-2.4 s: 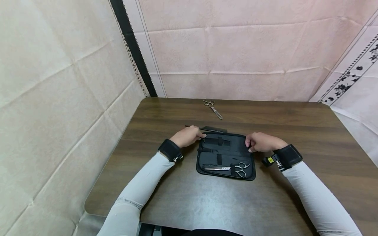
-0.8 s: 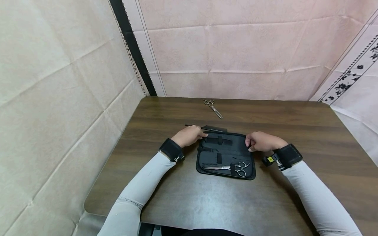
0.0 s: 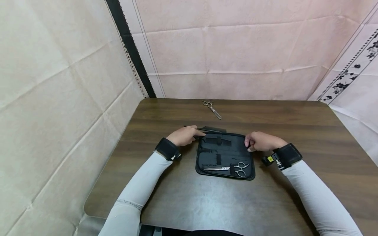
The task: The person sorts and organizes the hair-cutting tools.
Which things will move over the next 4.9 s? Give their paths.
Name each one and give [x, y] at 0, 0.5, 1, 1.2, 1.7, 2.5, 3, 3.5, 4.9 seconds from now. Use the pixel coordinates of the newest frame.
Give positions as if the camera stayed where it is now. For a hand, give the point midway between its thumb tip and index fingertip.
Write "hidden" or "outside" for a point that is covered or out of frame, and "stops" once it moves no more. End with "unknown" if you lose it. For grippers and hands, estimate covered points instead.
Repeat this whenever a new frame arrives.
black handled comb: [210, 140] [210, 140] [210, 140] [210, 140] [210, 140] [211, 140] [212, 141] [214, 141] [218, 141]

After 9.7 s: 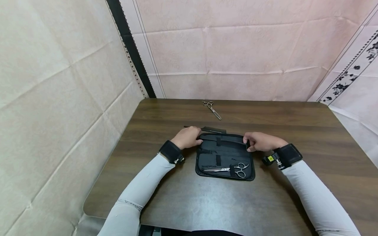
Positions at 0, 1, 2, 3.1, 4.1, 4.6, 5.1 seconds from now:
left hand: [200, 139] [200, 139] [203, 138] [205, 140] [195, 128] [193, 129] [190, 123]

